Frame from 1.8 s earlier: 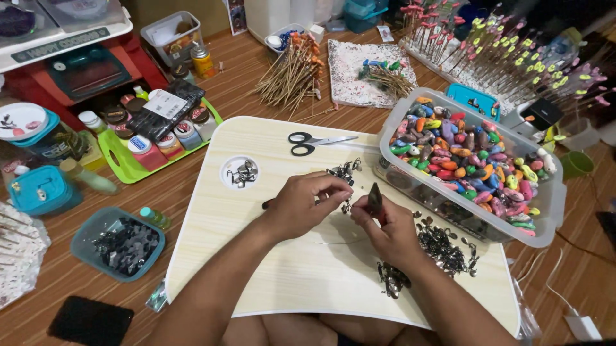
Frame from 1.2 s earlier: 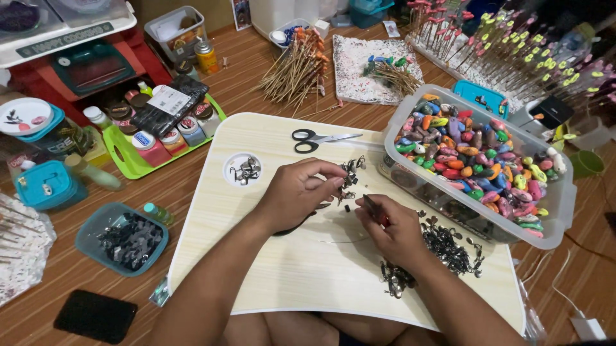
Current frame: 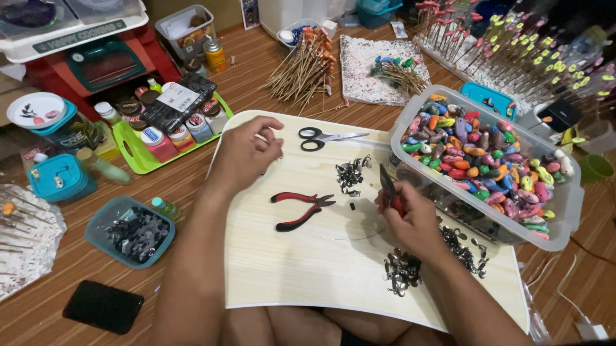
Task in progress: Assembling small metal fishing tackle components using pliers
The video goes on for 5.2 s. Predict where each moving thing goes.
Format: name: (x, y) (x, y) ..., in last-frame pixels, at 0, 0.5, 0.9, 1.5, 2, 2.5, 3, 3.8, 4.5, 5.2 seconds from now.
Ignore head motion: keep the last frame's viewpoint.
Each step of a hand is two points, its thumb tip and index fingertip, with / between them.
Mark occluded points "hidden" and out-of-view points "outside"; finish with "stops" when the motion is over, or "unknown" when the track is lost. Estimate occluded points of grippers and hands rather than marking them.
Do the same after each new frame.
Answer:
long-nose pliers with red handles: (393, 194) (404, 181) (385, 194) (386, 188) (405, 204) (402, 206) (402, 199) (355, 223) (386, 210) (380, 208)
small pliers with curved red-and-black handles: (306, 206) (306, 206) (309, 208) (309, 185) (343, 186) (339, 188) (336, 187) (293, 171) (297, 179) (305, 188)
small metal hook and spinner assembly: hidden hidden hidden (364, 187) (376, 190) (373, 189) (370, 189) (332, 170) (334, 185) (338, 197)
left hand: (283, 147)/(282, 129) (266, 153)/(263, 143) (318, 210)/(307, 190) (315, 204)/(301, 185) (337, 197)/(346, 188) (346, 198)/(344, 196) (348, 194)/(340, 193) (316, 170)/(298, 177) (317, 183)/(301, 184) (323, 193)/(307, 190)
right hand: (387, 209)/(380, 196) (397, 196)/(390, 177) (377, 203)/(376, 184) (370, 196)/(375, 190) (383, 189)/(386, 196) (378, 190)/(381, 199) (374, 191)/(378, 195) (352, 233)/(350, 182) (384, 220)/(372, 196) (387, 219)/(369, 197)

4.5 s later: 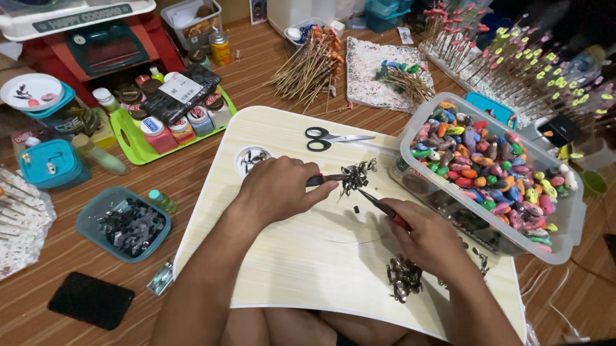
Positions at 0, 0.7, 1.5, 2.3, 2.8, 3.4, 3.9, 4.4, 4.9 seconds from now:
long-nose pliers with red handles: (394, 215) (388, 213) (385, 217) (360, 229) (360, 218) (364, 211) (369, 221) (359, 216) (365, 216)
small pliers with curved red-and-black handles: (315, 180) (319, 189) (321, 192) (313, 173) (322, 178) stops
small metal hook and spinner assembly: (346, 187) (348, 200) (351, 204) (345, 175) (354, 176) (359, 173) (363, 173) (357, 173) (363, 176)
left hand: (330, 184)/(311, 184) (334, 195)/(317, 191) (338, 198)/(320, 194) (331, 173)/(312, 175) (341, 179)/(322, 184) (346, 177)/(325, 186) (348, 176)/(331, 185) (344, 176)/(322, 181) (350, 177)/(329, 184)
right hand: (391, 225)/(381, 200) (395, 224)/(377, 201) (385, 225)/(382, 215) (359, 240)/(356, 189) (359, 227)/(363, 182) (369, 215)/(369, 178) (373, 217)/(375, 177) (362, 219)/(369, 177) (372, 218)/(375, 180)

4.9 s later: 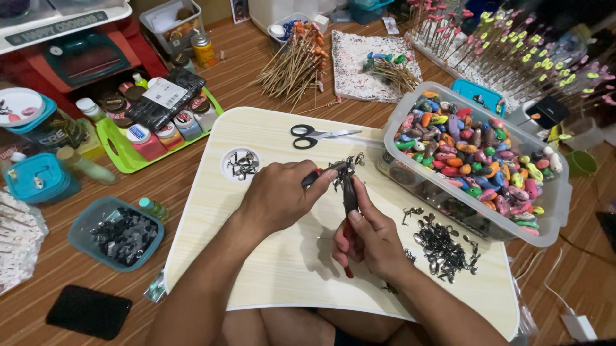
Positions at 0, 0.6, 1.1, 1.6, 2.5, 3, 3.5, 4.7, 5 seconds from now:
long-nose pliers with red handles: (351, 211) (350, 218) (391, 196) (380, 203) (379, 202) (387, 196) (345, 223) (360, 219) (353, 222)
small pliers with curved red-and-black handles: (311, 178) (303, 170) (305, 181) (309, 186) (307, 184) (300, 175) (299, 173) (313, 184) (307, 176)
small metal hook and spinner assembly: (346, 172) (334, 166) (337, 184) (339, 193) (338, 190) (333, 172) (331, 168) (349, 178) (341, 174)
left hand: (331, 174)/(313, 183) (319, 168)/(300, 175) (321, 183)/(305, 186) (324, 187)/(307, 191) (325, 184)/(309, 189) (319, 173)/(301, 183) (317, 169)/(299, 181) (334, 180)/(312, 193) (326, 173)/(307, 180)
right hand: (358, 213)/(358, 176) (346, 241)/(352, 180) (396, 208)/(385, 191) (389, 215)/(374, 199) (382, 212)/(372, 197) (377, 205)/(363, 186) (342, 238)/(343, 187) (363, 220)/(353, 183) (349, 235)/(348, 186)

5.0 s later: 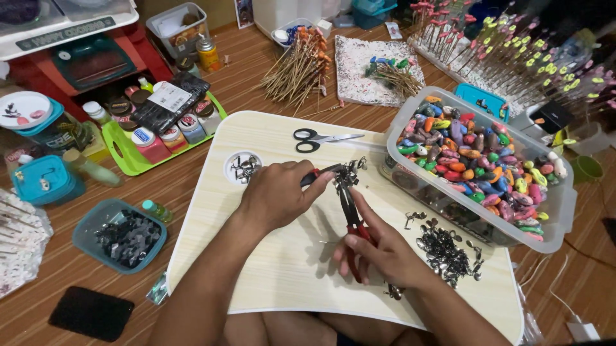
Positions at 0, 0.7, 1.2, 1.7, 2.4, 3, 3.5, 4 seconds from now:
long-nose pliers with red handles: (354, 224) (385, 204) (382, 211) (383, 213) (381, 203) (404, 186) (402, 186) (388, 186)
small pliers with curved red-and-black handles: (309, 178) (307, 187) (309, 187) (313, 187) (312, 187) (301, 183) (289, 189) (289, 189)
small metal hook and spinner assembly: (343, 176) (341, 195) (343, 199) (345, 200) (347, 191) (366, 193) (364, 195) (361, 200)
left hand: (328, 175)/(309, 181) (328, 189)/(308, 194) (327, 192)/(309, 196) (328, 192)/(312, 198) (332, 184)/(313, 200) (308, 191)/(291, 182) (337, 184)/(327, 174) (355, 206)/(353, 197)
right hand: (350, 237)/(350, 188) (392, 214)/(374, 192) (388, 219)/(369, 201) (386, 221)/(369, 206) (357, 200)/(355, 195) (385, 182)/(381, 188) (382, 185)/(377, 189) (374, 195)/(369, 187)

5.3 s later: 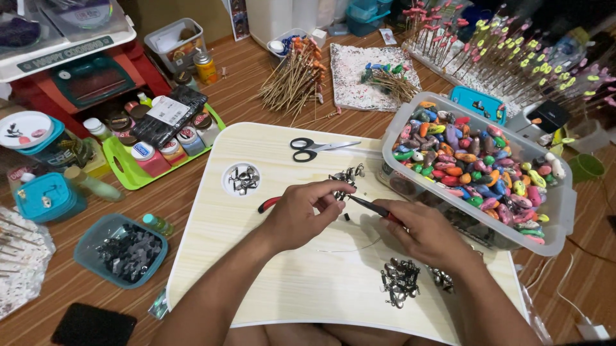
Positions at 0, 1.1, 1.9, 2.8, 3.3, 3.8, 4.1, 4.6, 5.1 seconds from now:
long-nose pliers with red handles: (387, 214) (389, 204) (387, 187) (389, 194) (388, 204) (397, 215) (398, 224) (396, 224) (403, 214)
small pliers with curved red-and-black handles: (275, 203) (275, 203) (275, 203) (275, 203) (289, 203) (297, 203) (324, 202) (334, 206) (340, 198)
small metal hook and spinner assembly: hidden hidden hidden (353, 191) (354, 204) (367, 199) (367, 205) (368, 206) (370, 199)
left hand: (338, 206)/(352, 191) (231, 180)/(241, 174) (336, 195)/(332, 184) (350, 194)/(351, 188) (355, 216)/(349, 185) (302, 223)/(282, 198) (310, 213)/(329, 214) (332, 215)/(338, 213) (347, 201)/(333, 203)
right hand: (387, 225)/(376, 205) (384, 212)/(375, 191) (372, 191)/(368, 182) (370, 201)/(368, 194) (364, 209)/(364, 207) (373, 200)/(376, 202) (375, 205)/(375, 210) (373, 208)/(373, 214) (378, 201)/(377, 203)

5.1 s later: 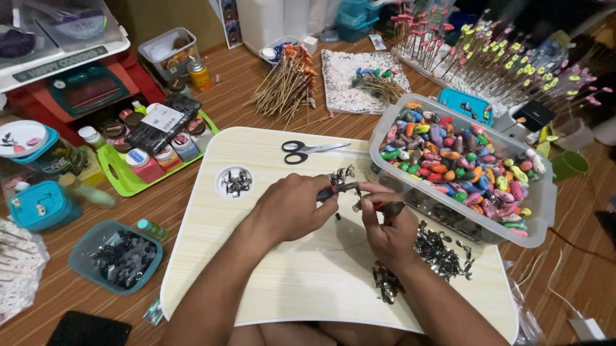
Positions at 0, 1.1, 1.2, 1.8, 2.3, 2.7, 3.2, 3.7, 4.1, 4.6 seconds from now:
long-nose pliers with red handles: (390, 211) (339, 234) (342, 232) (345, 232) (347, 234) (349, 230) (345, 233) (342, 232) (346, 226) (351, 228)
small pliers with curved red-and-black handles: (324, 194) (283, 184) (284, 184) (289, 188) (289, 189) (295, 190) (284, 182) (291, 191) (294, 190) (296, 189)
small metal hook and spinner assembly: (358, 197) (319, 185) (321, 186) (326, 189) (327, 189) (328, 189) (321, 184) (327, 190) (331, 186) (336, 184)
left hand: (335, 200)/(322, 202) (307, 187)/(283, 187) (308, 188)/(283, 189) (314, 192)/(285, 191) (315, 194)/(286, 195) (318, 189)/(293, 194) (309, 180)/(284, 189) (316, 191)/(293, 198) (320, 188)/(301, 198) (322, 188)/(305, 196)
right hand: (365, 199)/(365, 201) (340, 242)/(337, 194) (342, 240)/(337, 192) (346, 236)/(335, 194) (346, 234)/(336, 195) (341, 247)/(333, 193) (344, 241)/(341, 191) (341, 240)/(339, 194) (345, 232)/(342, 191) (354, 227)/(343, 191)

